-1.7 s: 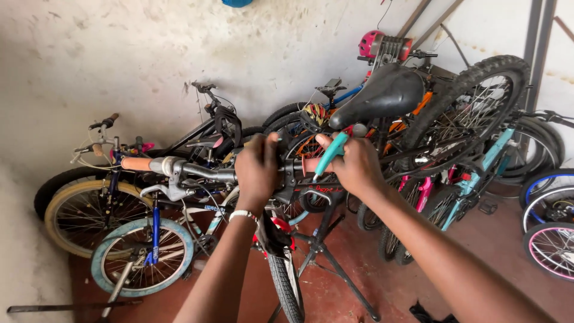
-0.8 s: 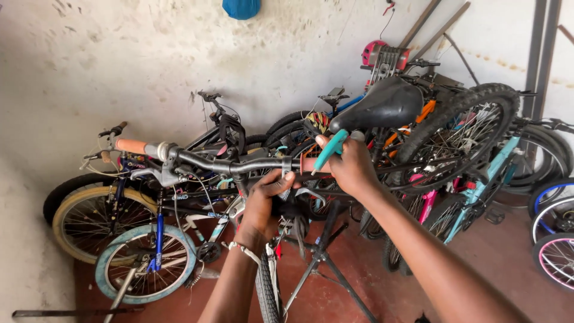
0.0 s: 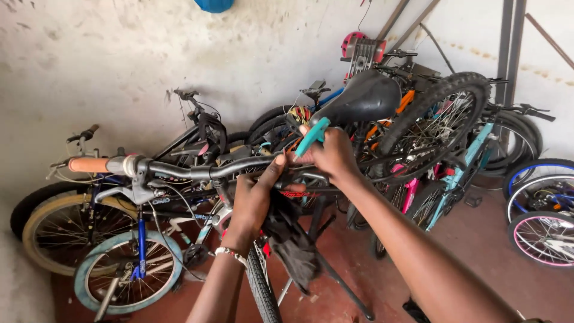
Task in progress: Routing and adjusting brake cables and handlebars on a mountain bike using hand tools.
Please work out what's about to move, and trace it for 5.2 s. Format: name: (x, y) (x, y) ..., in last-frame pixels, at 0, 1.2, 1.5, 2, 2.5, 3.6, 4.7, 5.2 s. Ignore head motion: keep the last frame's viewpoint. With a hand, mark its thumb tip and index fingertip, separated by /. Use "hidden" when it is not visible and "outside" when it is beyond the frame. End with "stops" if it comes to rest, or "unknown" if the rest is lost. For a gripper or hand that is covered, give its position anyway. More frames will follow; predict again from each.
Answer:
teal-handled hex key: (312, 136) (315, 131) (313, 130) (305, 134) (295, 139) (284, 125) (291, 124) (278, 124)
long black rag: (291, 240) (250, 256) (237, 218) (241, 230) (249, 234) (255, 237) (259, 237) (263, 240)
black and red mountain bike: (321, 185) (315, 187) (312, 187) (308, 186) (317, 185) (317, 181) stops
left hand: (289, 157)/(294, 188) (252, 168)/(262, 191) (257, 169)/(253, 150) (277, 170)/(276, 137) (279, 165)/(281, 138) (282, 161)/(280, 139) (284, 168)/(279, 140) (266, 156)/(274, 139)
right hand: (297, 132)/(309, 150) (300, 125)/(309, 150) (298, 126)/(307, 152) (290, 135)/(303, 143) (292, 159)/(277, 139) (281, 130)/(283, 130) (293, 139)/(289, 123) (287, 129)/(284, 119)

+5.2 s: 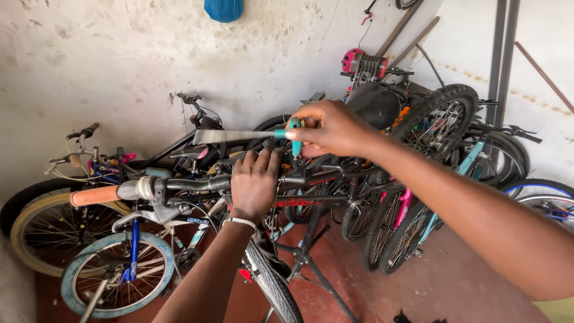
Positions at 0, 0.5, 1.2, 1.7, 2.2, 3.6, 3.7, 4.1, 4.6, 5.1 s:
teal-handled hex key: (285, 134) (292, 129) (286, 132) (293, 128) (302, 137) (295, 142) (293, 136) (295, 125) (298, 134) (299, 132)
right hand: (294, 138)/(290, 129) (300, 139)/(288, 125) (285, 126)/(286, 121) (303, 130)/(290, 119) (288, 137)/(310, 128) (309, 145)/(289, 128) (294, 149)/(289, 132) (286, 135)/(288, 131) (292, 143)/(300, 129) (282, 134)/(274, 116)

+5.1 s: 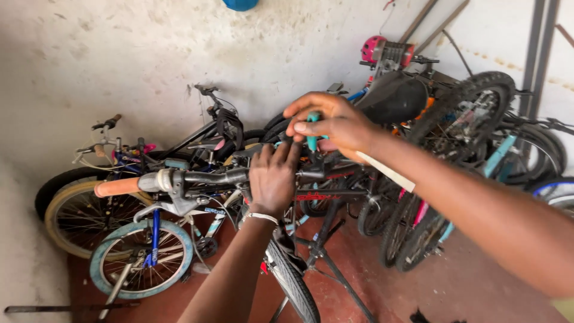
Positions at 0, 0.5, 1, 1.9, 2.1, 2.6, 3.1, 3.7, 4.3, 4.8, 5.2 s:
teal-handled hex key: (314, 128) (309, 126) (304, 123) (296, 112) (296, 113) (294, 110) (175, 169) (147, 177) (242, 267) (212, 271) (217, 258)
long black rag: (285, 244) (286, 241) (291, 243) (272, 207) (205, 227) (133, 251) outside outside outside stops
black and red mountain bike: (342, 184) (343, 189) (343, 187) (328, 187) (320, 188) (306, 185) (298, 186) (305, 189) (310, 186) (313, 191) (316, 196)
left hand: (291, 156)/(299, 142) (294, 153)/(293, 145) (289, 157)/(293, 141) (266, 162)/(285, 152) (145, 158)/(161, 145) (137, 216)/(150, 179) (206, 239)/(154, 184) (179, 234)/(162, 191) (186, 246)/(167, 191) (165, 212)/(180, 198) (166, 216)/(185, 199)
right hand: (297, 131)/(288, 112) (294, 132)/(287, 114) (288, 137)/(302, 118) (280, 112)/(303, 107) (281, 107)/(301, 108) (280, 112)/(291, 107) (167, 181)/(160, 168) (143, 187)/(137, 171) (205, 210)/(216, 230) (185, 219)/(200, 238) (186, 212)/(198, 225)

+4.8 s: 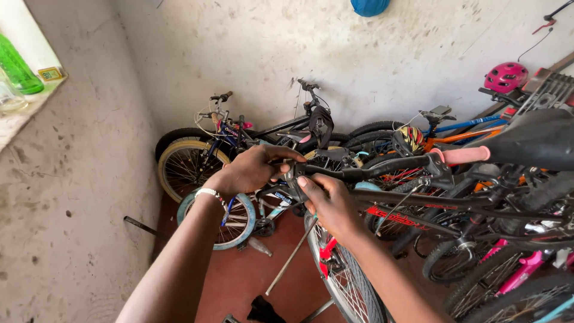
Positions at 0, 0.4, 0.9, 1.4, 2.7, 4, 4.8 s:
teal-handled hex key: (308, 231) (315, 223) (303, 216) (299, 219) (301, 136) (292, 157) (295, 127)
left hand: (289, 167)/(301, 161) (289, 170)/(307, 163) (302, 185)/(306, 160) (300, 187)/(305, 160) (298, 203)/(293, 158) (297, 197)/(291, 160) (293, 160)/(294, 171)
right hand: (302, 179)/(307, 200) (305, 174)/(309, 189) (301, 167)/(298, 187) (304, 169)/(298, 189) (294, 132)/(287, 125) (295, 145)/(290, 143) (289, 129)/(286, 120)

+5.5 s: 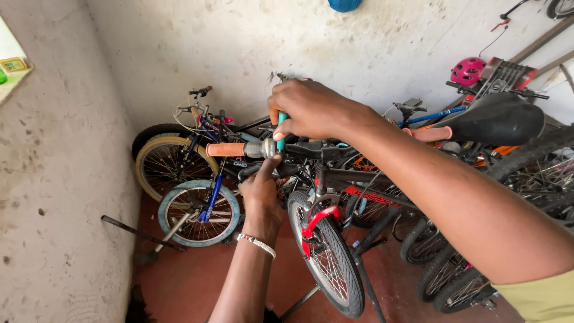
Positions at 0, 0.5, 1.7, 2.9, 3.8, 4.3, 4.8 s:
teal-handled hex key: (282, 126) (277, 127) (279, 148) (266, 135) (256, 121) (272, 115) (277, 105)
black and red mountain bike: (390, 186) (388, 187) (397, 189) (397, 195) (406, 200) (411, 199) (415, 203)
left hand: (278, 156)/(275, 167) (276, 151)/(273, 165) (266, 151)/(271, 161) (270, 151)/(272, 163) (269, 156)/(280, 164) (274, 153)/(279, 163) (275, 146)/(280, 161)
right hand: (275, 138)/(280, 122) (275, 136)/(288, 130) (267, 155)/(247, 145) (264, 123)/(265, 121) (251, 122)/(262, 113) (265, 121)/(277, 112) (262, 105)/(257, 94)

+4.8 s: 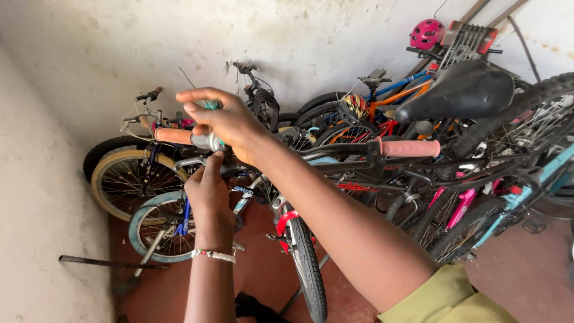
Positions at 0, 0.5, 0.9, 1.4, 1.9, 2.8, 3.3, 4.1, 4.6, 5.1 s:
teal-handled hex key: (207, 105) (265, 128) (385, 254) outside outside outside outside outside outside outside
left hand: (217, 150)/(227, 165) (218, 149)/(201, 160) (203, 153)/(189, 162) (248, 180)/(243, 179) (324, 311)/(330, 309) outside outside outside outside outside
right hand: (187, 109)/(181, 96) (257, 136)/(256, 112) (397, 256)/(384, 247) (423, 309)/(416, 317) outside outside outside outside outside outside

